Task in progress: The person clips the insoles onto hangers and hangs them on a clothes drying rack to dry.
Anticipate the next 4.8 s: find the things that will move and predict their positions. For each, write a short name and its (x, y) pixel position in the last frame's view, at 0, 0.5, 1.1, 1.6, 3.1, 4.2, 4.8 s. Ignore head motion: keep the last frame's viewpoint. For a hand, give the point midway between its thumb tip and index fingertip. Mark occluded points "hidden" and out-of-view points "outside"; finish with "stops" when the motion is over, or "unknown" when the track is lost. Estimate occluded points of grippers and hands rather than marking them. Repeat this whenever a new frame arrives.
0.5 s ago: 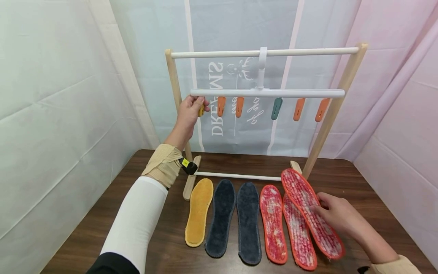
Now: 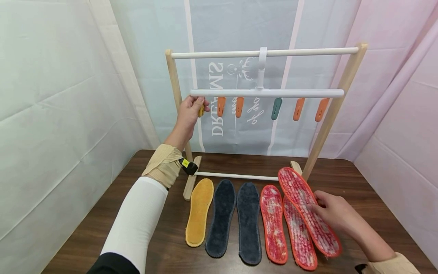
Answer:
red and white patterned insole: (309, 212) (307, 210) (305, 209) (303, 209) (292, 204) (284, 201) (280, 198)
right hand: (314, 207) (311, 206) (309, 206) (307, 206) (296, 202) (287, 197) (283, 196)

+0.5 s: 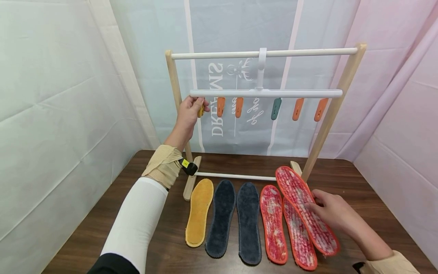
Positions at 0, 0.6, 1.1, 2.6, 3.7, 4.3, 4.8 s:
red and white patterned insole: (307, 210) (305, 208) (302, 208) (292, 203) (283, 200) (280, 198) (277, 196)
right hand: (311, 206) (309, 206) (307, 205) (295, 201) (286, 197) (283, 195) (282, 194)

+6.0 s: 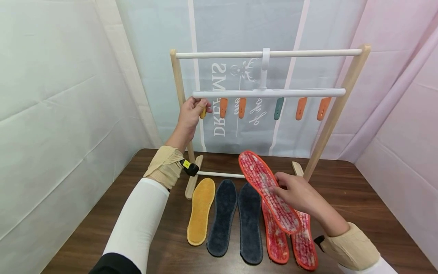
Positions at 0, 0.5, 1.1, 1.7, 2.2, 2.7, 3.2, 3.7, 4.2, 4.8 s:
red and white patterned insole: (270, 192) (267, 189) (261, 186) (253, 182) (246, 180) (242, 179) (239, 176) (236, 173) (231, 170) (226, 169)
right hand: (275, 191) (273, 188) (268, 186) (260, 183) (251, 180) (248, 180) (246, 177) (242, 174) (236, 171) (232, 170)

